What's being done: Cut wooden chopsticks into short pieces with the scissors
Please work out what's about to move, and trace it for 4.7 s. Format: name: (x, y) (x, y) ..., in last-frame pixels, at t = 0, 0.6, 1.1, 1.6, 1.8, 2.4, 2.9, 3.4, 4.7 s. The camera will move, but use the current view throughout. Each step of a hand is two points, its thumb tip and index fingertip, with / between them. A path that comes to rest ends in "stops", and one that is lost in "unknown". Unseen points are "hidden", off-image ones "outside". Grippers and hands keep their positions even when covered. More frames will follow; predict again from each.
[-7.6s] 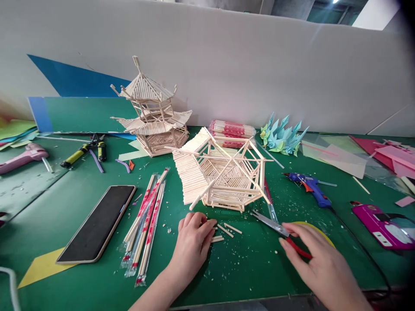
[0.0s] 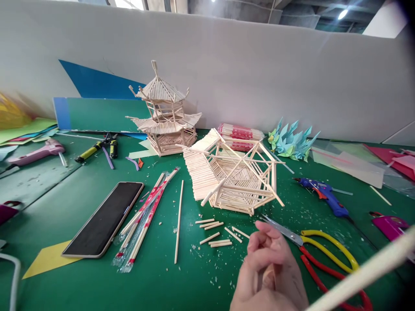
wooden chopstick: hidden (283, 241) (313, 245) (303, 244) (299, 242) (275, 221) (276, 220) (272, 222) (278, 219)

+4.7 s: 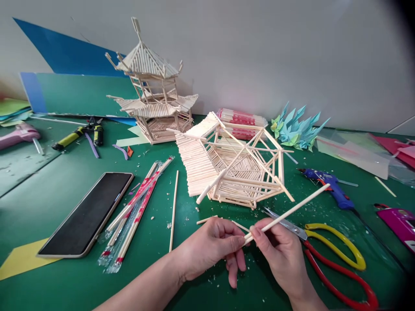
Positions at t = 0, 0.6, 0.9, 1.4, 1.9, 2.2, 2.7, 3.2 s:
wooden chopstick: (285, 215) (286, 216) (284, 215) (285, 215) (292, 216) (313, 230) (325, 240) (292, 215)
left hand: (251, 238)/(249, 254) (250, 241)/(254, 257) (253, 241)/(254, 255) (252, 241)/(252, 255) (254, 240)/(251, 260) (260, 246)/(259, 271) (269, 255)/(263, 285) (272, 258)/(276, 297)
right hand: (251, 230)/(253, 236) (251, 232)/(253, 238) (252, 230)/(253, 236) (253, 231)/(253, 238) (250, 233)/(251, 242) (258, 240)/(257, 252) (263, 252)/(261, 263) (341, 258)/(329, 240)

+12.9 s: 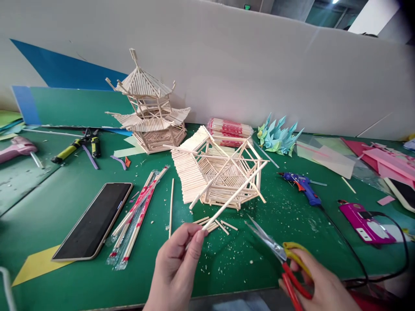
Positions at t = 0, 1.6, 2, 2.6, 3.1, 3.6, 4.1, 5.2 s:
scissors with red and yellow handles: (285, 255) (285, 234) stops
wooden chopstick: (233, 197) hidden hidden hidden (240, 262) (222, 242) (245, 280) (234, 229)
short wooden stick piece: hidden hidden hidden (191, 229) (187, 238) (182, 248) (212, 296) (221, 243)

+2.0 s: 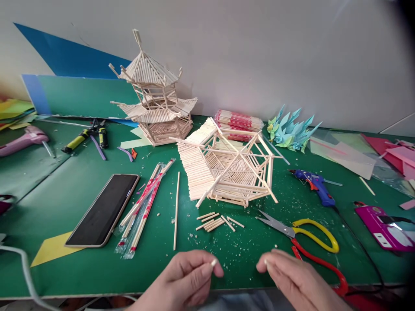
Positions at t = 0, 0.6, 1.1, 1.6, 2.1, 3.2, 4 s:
wooden chopstick: hidden hidden (247, 261) (230, 241) (254, 283) (242, 228) (245, 230)
short wooden stick piece: hidden (197, 224) (193, 233) (188, 244) (219, 295) (228, 241) (229, 245)

